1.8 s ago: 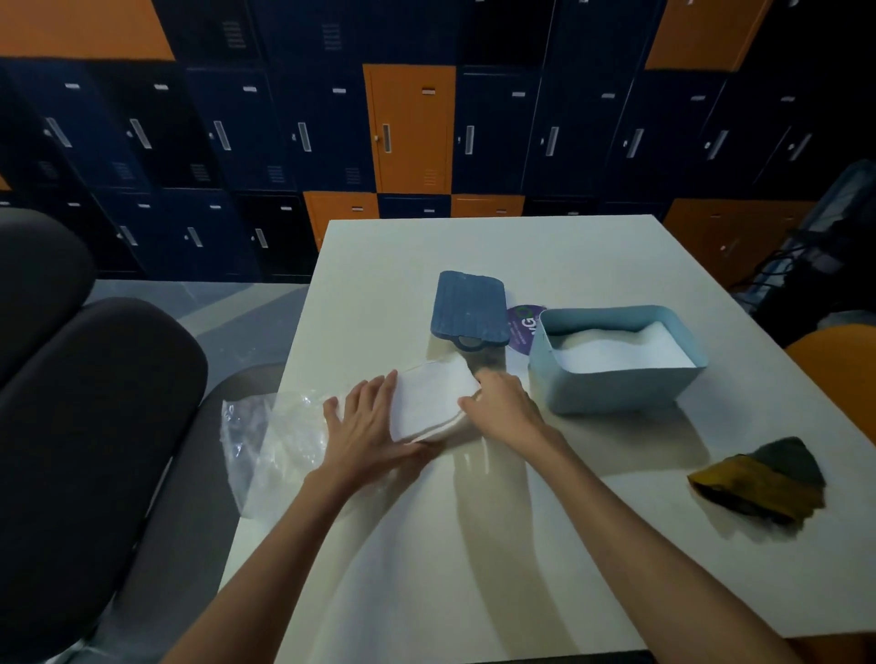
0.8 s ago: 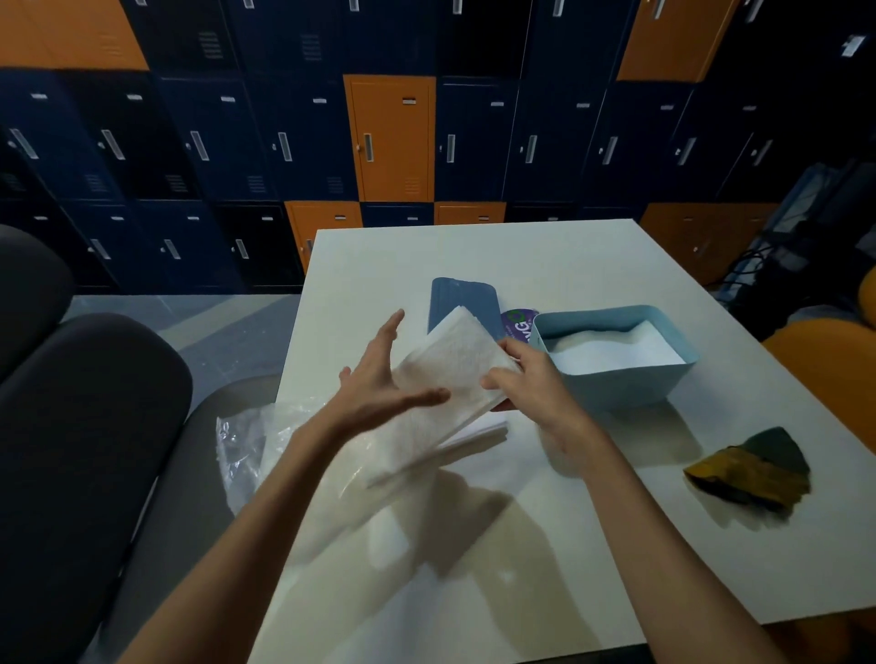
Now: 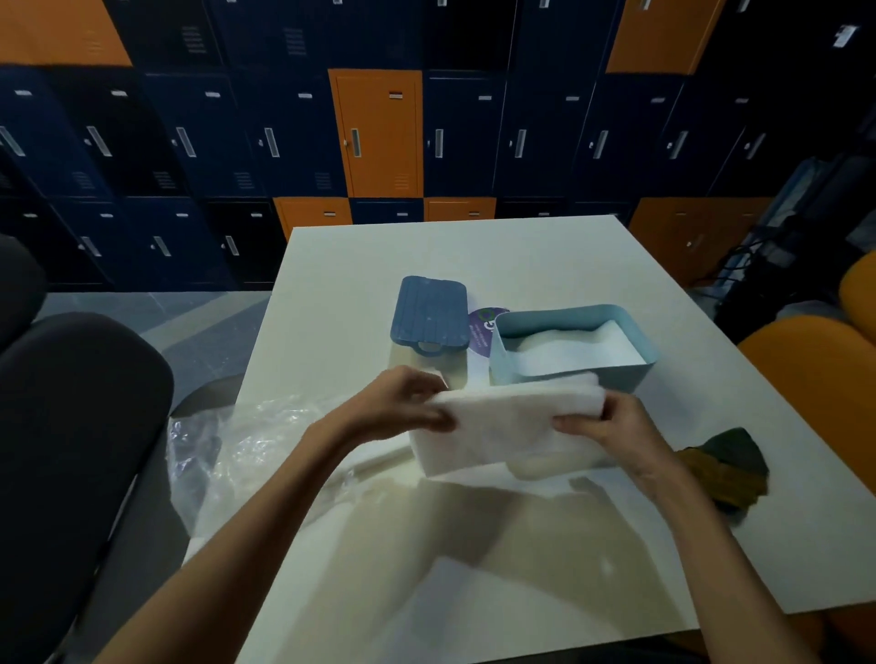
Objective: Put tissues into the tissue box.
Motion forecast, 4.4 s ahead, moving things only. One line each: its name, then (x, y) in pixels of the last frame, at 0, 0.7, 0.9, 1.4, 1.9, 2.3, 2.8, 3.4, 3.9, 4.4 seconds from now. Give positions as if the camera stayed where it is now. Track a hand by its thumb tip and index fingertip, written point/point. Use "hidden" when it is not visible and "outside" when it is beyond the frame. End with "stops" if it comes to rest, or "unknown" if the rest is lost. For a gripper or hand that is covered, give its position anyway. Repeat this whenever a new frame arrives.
stack of white tissues: (506, 424) (533, 430) (531, 434) (588, 316) (584, 341) (584, 343) (568, 350) (578, 344) stops
stack of white tissues: (372, 449) (372, 449) (372, 449) (372, 449) (372, 449) (372, 449) (372, 449) (372, 449) (391, 413) (392, 407)
left hand: (452, 424)/(443, 418) (465, 441)/(472, 417) (466, 447)/(473, 429) (535, 324)/(513, 318) (526, 360)/(508, 318) (514, 322)/(520, 319) (505, 351)/(516, 348) (420, 363)/(409, 346) (388, 416)/(362, 392) (380, 415)/(361, 390)
right hand: (552, 425)/(559, 400) (581, 449)/(585, 427) (580, 448)/(582, 426) (646, 322)/(646, 319) (633, 340)/(643, 335) (630, 321)/(618, 302) (625, 344)/(608, 332) (496, 343)/(482, 340) (445, 399)/(462, 410) (429, 398)/(433, 392)

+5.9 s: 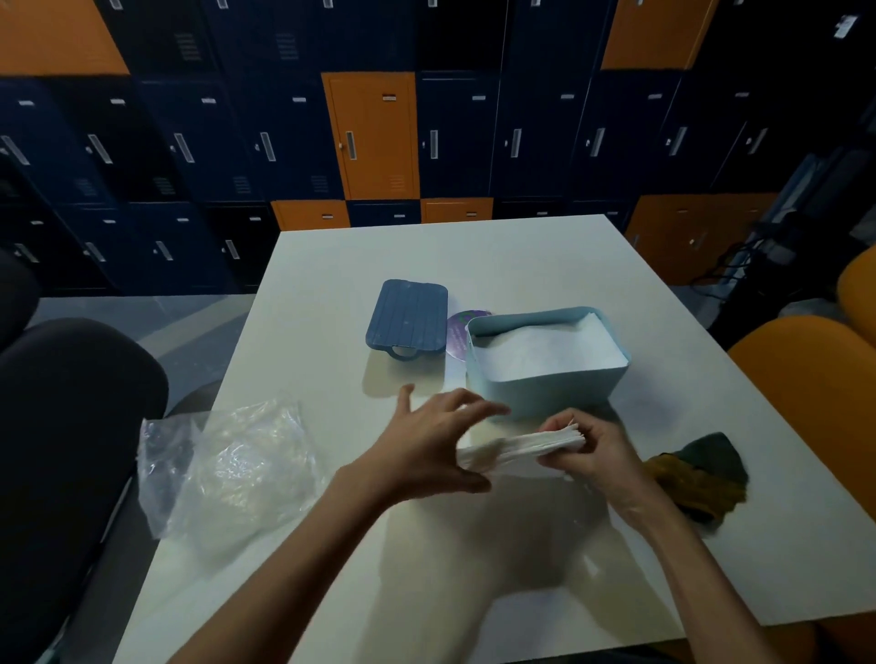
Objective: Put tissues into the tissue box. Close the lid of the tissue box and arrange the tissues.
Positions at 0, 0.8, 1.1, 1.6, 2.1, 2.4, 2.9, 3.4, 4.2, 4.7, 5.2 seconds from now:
stack of white tissues: (517, 449) (497, 435) (537, 356) (549, 337) (547, 342) (538, 346) (547, 347) (543, 347) (551, 363) stops
dark blue ribbed lid: (408, 316) (408, 316) (408, 316) (408, 316) (408, 316) (408, 316) (408, 316) (408, 316) (409, 314) (469, 286) (515, 327)
left hand: (488, 483)/(505, 405) (436, 451)/(437, 431) (474, 366)/(464, 365) (496, 339)/(475, 361) (486, 324)/(459, 311) (480, 350)/(485, 345) (480, 335)/(481, 317) (498, 349)/(494, 343) (399, 327)/(384, 344) (410, 280)/(414, 292) (460, 307)/(461, 319)
right hand: (534, 458)/(538, 441) (543, 453)/(546, 428) (606, 366)/(606, 347) (608, 333)/(623, 339) (617, 321)/(622, 297) (609, 327)/(584, 302) (615, 323)/(596, 301) (605, 349)/(588, 333) (512, 280)/(506, 275) (544, 228)/(533, 249) (566, 285)/(563, 294)

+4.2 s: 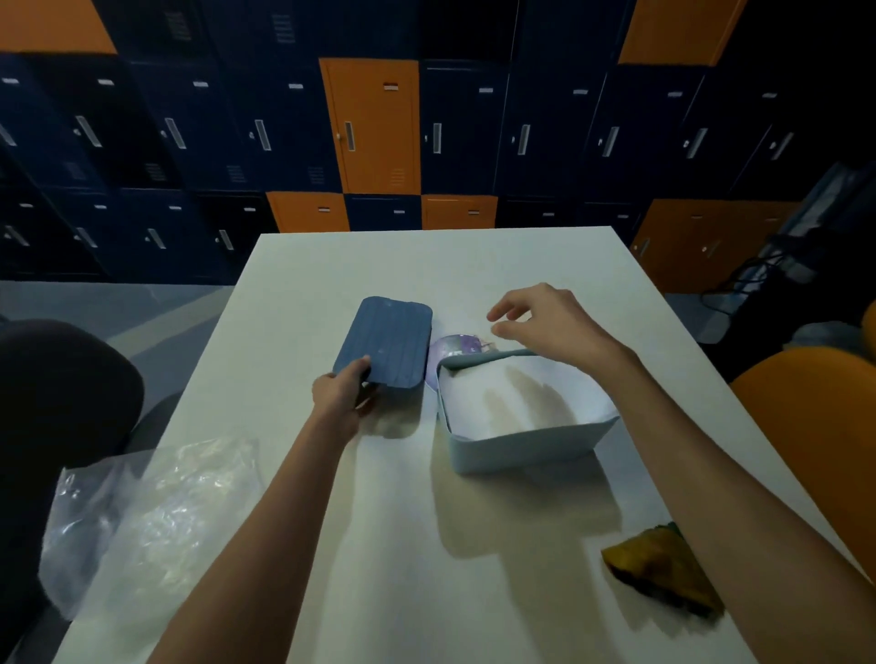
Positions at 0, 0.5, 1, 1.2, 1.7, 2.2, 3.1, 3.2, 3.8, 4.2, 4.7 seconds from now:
dark blue ribbed lid: (385, 342) (450, 319) (498, 370) (504, 372) (500, 362) (499, 377) (524, 386) (523, 387) (520, 392) (526, 384) (523, 366)
light blue tissue box: (526, 416) (526, 416) (526, 416) (526, 416) (526, 416) (526, 416) (526, 416) (526, 416) (529, 441) (529, 390) (529, 326)
left hand: (371, 359)/(356, 374) (380, 312)/(387, 322) (436, 346)/(440, 356) (447, 348)/(436, 351) (502, 413)/(487, 304) (504, 431)/(488, 326) (587, 438)/(593, 362) (587, 436)/(591, 361) (460, 342)/(460, 367) (461, 333)/(480, 341) (467, 335)/(448, 310)
right hand: (495, 320)/(490, 312) (536, 262)/(523, 282) (558, 328)/(554, 337) (565, 333)/(559, 339) (562, 327)/(556, 337) (605, 352)/(583, 362) (616, 371)/(593, 373) (614, 371)/(592, 376) (574, 358)/(561, 374) (579, 351)/(566, 339) (573, 358)/(583, 279)

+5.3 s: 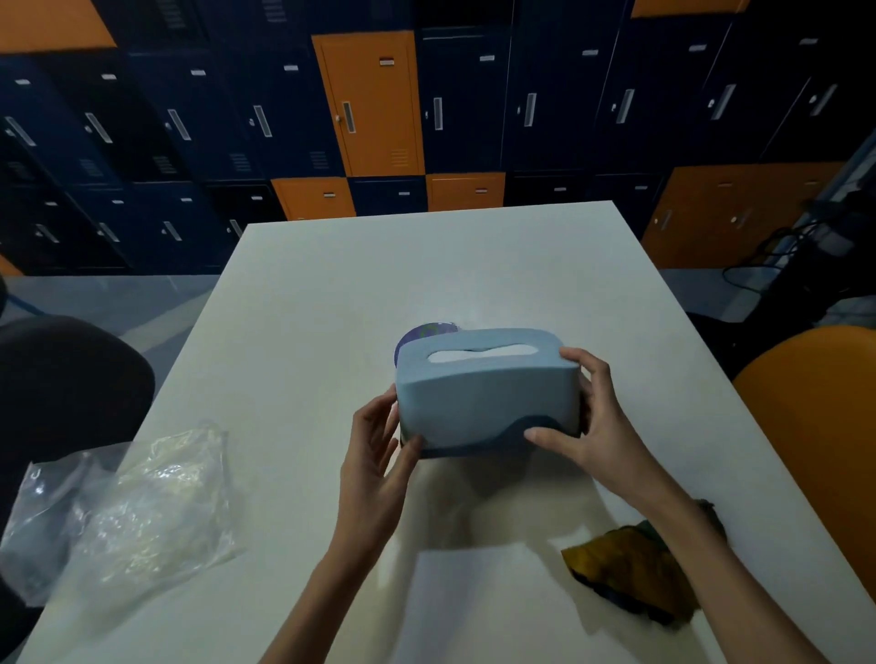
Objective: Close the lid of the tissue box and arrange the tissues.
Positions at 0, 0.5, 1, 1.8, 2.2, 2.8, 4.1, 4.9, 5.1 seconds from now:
dark blue ribbed lid: (493, 446) (502, 470) (500, 478) stops
light blue tissue box: (489, 392) (496, 412) (497, 415) (500, 423) stops
single white tissue: (483, 353) (492, 394) (489, 394) (489, 394) (487, 393) (505, 390) (511, 390) (501, 394) (516, 392)
left hand: (419, 438)/(399, 399) (432, 467)/(411, 436) (443, 374)/(430, 345) (454, 354)/(456, 352) (454, 354)/(455, 349) (511, 383)/(491, 378) (504, 366)/(495, 375) (487, 374)/(483, 363) (522, 411)/(494, 379)
right hand: (527, 437)/(563, 350) (529, 457)/(560, 393) (550, 386)/(548, 381) (507, 383)/(513, 387) (516, 379)/(516, 389) (511, 381)/(514, 375) (523, 375)/(524, 374) (531, 369)/(522, 371) (532, 369)/(524, 369)

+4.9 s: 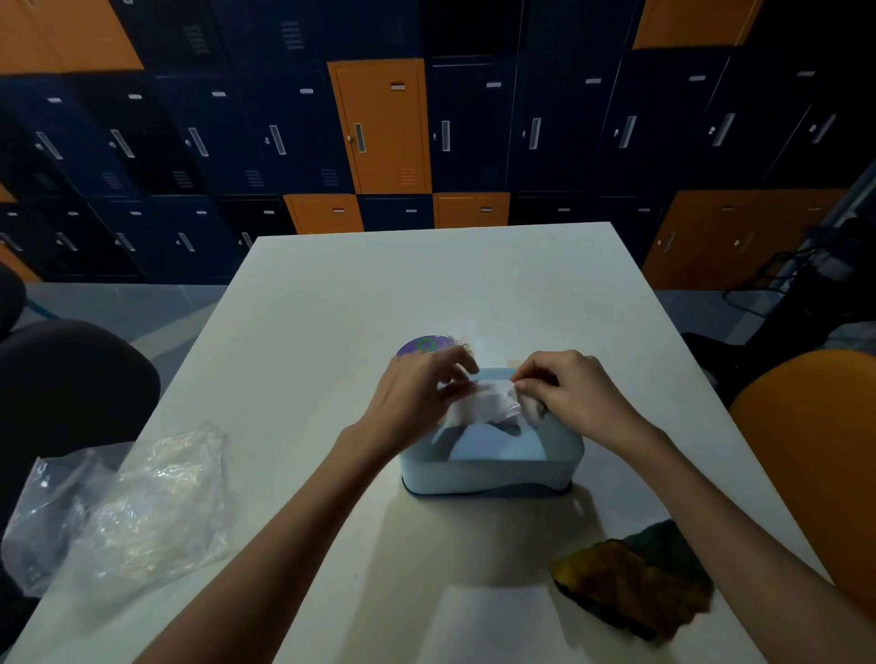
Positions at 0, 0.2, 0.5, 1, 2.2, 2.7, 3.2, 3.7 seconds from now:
left hand: (477, 384)/(473, 373) (510, 421)/(484, 389) (494, 369)/(483, 378) (461, 392)/(465, 387) (490, 418)/(438, 405) (441, 395)/(450, 394) (460, 393)/(451, 405) (476, 390)/(450, 409)
right hand: (520, 381)/(512, 382) (521, 381)/(513, 381) (494, 405)/(509, 382) (526, 402)/(517, 394) (486, 402)/(494, 383) (521, 391)/(511, 395) (530, 385)/(546, 402) (530, 411)/(547, 412)

